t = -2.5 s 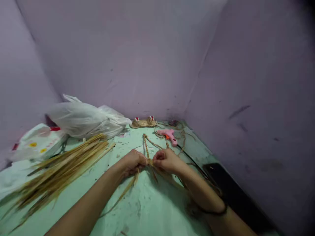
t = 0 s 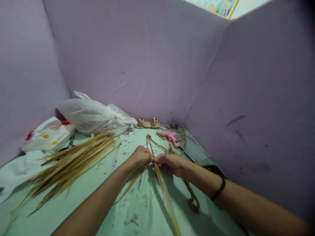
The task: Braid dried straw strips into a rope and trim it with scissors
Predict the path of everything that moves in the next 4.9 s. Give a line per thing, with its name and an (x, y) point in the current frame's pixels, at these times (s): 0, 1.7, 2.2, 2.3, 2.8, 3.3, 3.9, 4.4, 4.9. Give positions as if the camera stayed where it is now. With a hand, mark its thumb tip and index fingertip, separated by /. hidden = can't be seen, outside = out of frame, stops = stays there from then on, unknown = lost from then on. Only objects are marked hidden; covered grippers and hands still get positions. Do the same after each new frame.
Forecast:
left hand: (151, 161)/(152, 163) (160, 170)/(158, 171) (159, 164)/(157, 167) (157, 165)/(156, 168) (155, 166)/(156, 167) (157, 165)/(156, 165) (156, 165)/(155, 167) (155, 167)/(153, 169) (152, 167)/(151, 167)

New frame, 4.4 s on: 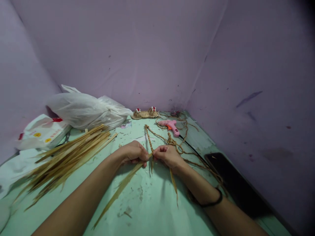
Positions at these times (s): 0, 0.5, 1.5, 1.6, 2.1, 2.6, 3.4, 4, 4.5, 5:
left hand: (150, 159)/(148, 161) (146, 159)/(145, 159) (147, 155)/(146, 156) (150, 158)/(148, 160) (148, 160)/(146, 161) (148, 156)/(146, 158) (149, 159)/(147, 160) (155, 156)/(152, 160) (154, 157)/(151, 153) (155, 160)/(152, 160)

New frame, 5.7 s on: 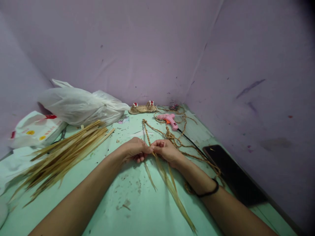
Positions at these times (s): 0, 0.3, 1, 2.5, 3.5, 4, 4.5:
left hand: (152, 153)/(148, 153) (150, 156)/(152, 157) (154, 160)/(156, 157) (150, 152)/(148, 153) (149, 154)/(147, 155) unknown
right hand: (150, 149)/(152, 150) (151, 148)/(153, 150) (152, 151)/(153, 151) (152, 156)/(150, 160) (152, 152)/(154, 153) stops

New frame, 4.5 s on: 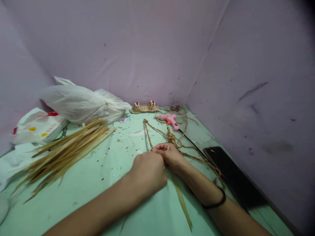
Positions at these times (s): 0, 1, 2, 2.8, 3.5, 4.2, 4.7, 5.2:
braided straw rope: (150, 143) (151, 146) (150, 144) (150, 143) (150, 145) (150, 137) (150, 133) (145, 143)
dried straw strip: hidden hidden hidden hidden hidden hidden (91, 152) (162, 153)
left hand: (157, 162)/(156, 164) (151, 157)/(149, 159) (150, 156)/(150, 158) (152, 156)/(152, 160) (150, 158)/(151, 158) unknown
right hand: (152, 153)/(154, 153) (154, 159)/(153, 163) (150, 154)/(152, 158) (151, 157)/(154, 157) (154, 156)/(153, 159) (148, 130)/(151, 138) (108, 134)/(112, 135) (147, 113)/(154, 115)

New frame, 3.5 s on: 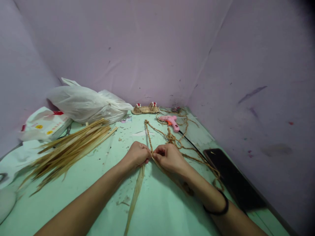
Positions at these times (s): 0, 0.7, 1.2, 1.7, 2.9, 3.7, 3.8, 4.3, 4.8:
braided straw rope: (151, 145) (151, 137) (151, 133) (146, 143) (151, 144) stops
dried straw strip: hidden hidden (93, 150) (162, 152) (170, 184) (170, 183) (170, 183) (158, 190) (149, 188)
right hand: (155, 156)/(153, 158) (148, 130)/(152, 138) (110, 133)/(114, 134) (148, 114)/(155, 116) (161, 154)/(158, 155) (155, 157)/(155, 159) (157, 156)/(156, 159) (155, 155)/(155, 154) (152, 155)/(155, 157)

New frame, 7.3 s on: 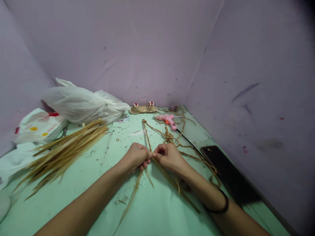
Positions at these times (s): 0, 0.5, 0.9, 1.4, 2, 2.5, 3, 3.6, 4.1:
left hand: (152, 156)/(150, 158) (150, 157)/(150, 160) (153, 157)/(150, 159) (150, 161)/(149, 164) (155, 169)/(155, 173) (149, 160)/(146, 163) (151, 159)/(151, 161) (153, 160)/(148, 163) (149, 163)/(150, 164)
right hand: (153, 154)/(154, 157) (152, 161)/(150, 165) (155, 154)/(155, 155) (153, 158)/(154, 160) (152, 158)/(154, 158) (152, 154)/(153, 158) (153, 158)/(153, 157) (154, 160)/(157, 163) (150, 168)/(152, 173)

